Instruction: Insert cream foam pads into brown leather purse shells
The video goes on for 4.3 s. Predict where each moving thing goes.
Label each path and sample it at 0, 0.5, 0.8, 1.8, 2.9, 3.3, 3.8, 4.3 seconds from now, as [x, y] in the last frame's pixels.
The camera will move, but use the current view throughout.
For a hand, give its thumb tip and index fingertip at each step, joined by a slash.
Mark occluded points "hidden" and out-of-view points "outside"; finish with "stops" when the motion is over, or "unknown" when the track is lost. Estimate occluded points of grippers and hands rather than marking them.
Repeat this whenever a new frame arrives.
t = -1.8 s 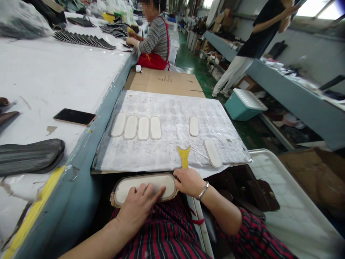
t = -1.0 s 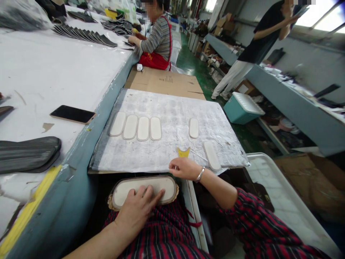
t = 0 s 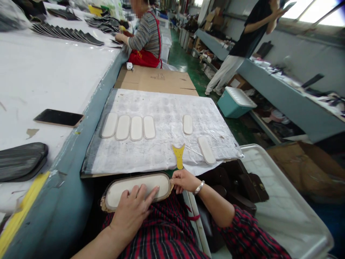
left hand: [151, 209]/[159, 187] [151, 207]/[161, 189] [154, 210]/[161, 190] [102, 195]/[100, 203] [145, 187]/[153, 177] [130, 190]/[141, 173] [111, 195]/[123, 181] [109, 190]/[116, 182]
right hand: [170, 181]/[173, 183] [172, 181]/[175, 182] [177, 180]/[176, 183] [166, 183]/[173, 184] [153, 174]/[148, 180] [147, 175]/[142, 178] [118, 182]/[115, 189] [157, 175]/[151, 170]

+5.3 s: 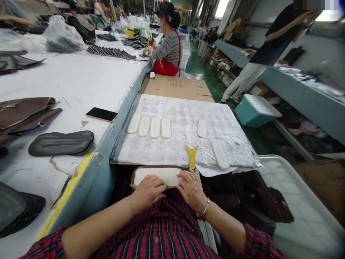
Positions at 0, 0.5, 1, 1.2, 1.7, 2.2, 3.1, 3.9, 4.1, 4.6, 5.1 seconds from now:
brown leather purse shell with cream oval pad: [158, 177] [166, 178] [160, 177] [158, 177] [154, 177] [157, 177] [156, 177] stops
yellow Y-shaped scraper tool: [191, 155] [191, 155] [191, 155] [191, 155] [191, 155] [192, 152] [191, 180] [183, 177] [181, 183] [185, 185] [181, 182]
left hand: [166, 197]/[167, 191] [155, 178]/[157, 172] [148, 191]/[152, 185] [148, 188]/[152, 186] [139, 190]/[130, 168] [143, 185]/[136, 163] [173, 194]/[179, 162] [174, 189]/[178, 162] [173, 187]/[179, 166] [175, 198]/[179, 162] [179, 188]/[181, 157]
right hand: [180, 186]/[179, 189] [179, 184]/[176, 177] [160, 190]/[155, 191] [158, 186]/[156, 188] [153, 187]/[155, 161] [184, 159]/[189, 154] [200, 173]/[205, 180] [187, 162]/[189, 169] [185, 165]/[188, 173] [194, 173]/[196, 180] [187, 169]/[188, 176]

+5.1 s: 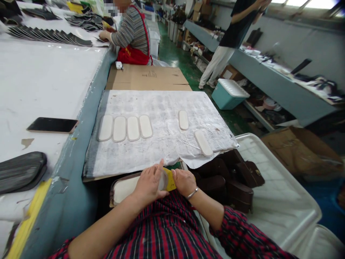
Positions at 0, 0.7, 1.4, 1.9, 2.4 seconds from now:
brown leather purse shell with cream oval pad: [137, 187] [143, 186] [144, 190] [143, 189] [140, 194]
yellow Y-shaped scraper tool: [170, 180] [172, 180] [122, 177] [133, 182] [160, 214]
left hand: [166, 193]/[163, 161] [96, 188]/[96, 174] [97, 189]/[116, 179] [108, 190]/[117, 180] [113, 193]/[121, 181]
right hand: [172, 170]/[175, 177] [172, 171]/[176, 176] [111, 178]/[123, 171] [123, 180]/[135, 175] [158, 210]/[161, 211]

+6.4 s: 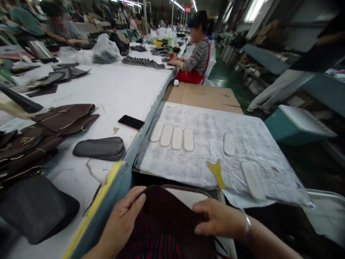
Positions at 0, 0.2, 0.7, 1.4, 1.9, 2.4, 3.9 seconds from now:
brown leather oval panel: [174, 214] [190, 219] [189, 203] [188, 203] [188, 203] [188, 203] [188, 200]
right hand: [197, 231]/[195, 228] [213, 229]/[208, 220] [204, 200]/[203, 198] [203, 201]/[202, 200] [203, 201]/[203, 202] [203, 200]/[202, 202] [206, 202]/[203, 198]

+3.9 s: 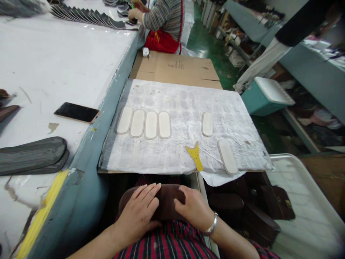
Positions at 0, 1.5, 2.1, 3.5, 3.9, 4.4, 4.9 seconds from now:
brown leather oval panel: [157, 201] [155, 201] [155, 202] [158, 202] [155, 204] [151, 210] [153, 206]
left hand: [160, 221]/[159, 204] [163, 215]/[163, 200] [179, 214]/[181, 198] [166, 230]/[176, 220] [120, 209]/[128, 196] [128, 222]/[131, 198] [126, 223]/[125, 229]
right hand: [177, 199]/[175, 195] [186, 198]/[191, 204] [189, 198]/[190, 207] [183, 197]/[184, 190] [171, 209]/[168, 185] [160, 231]/[154, 196] [155, 184]/[152, 184]

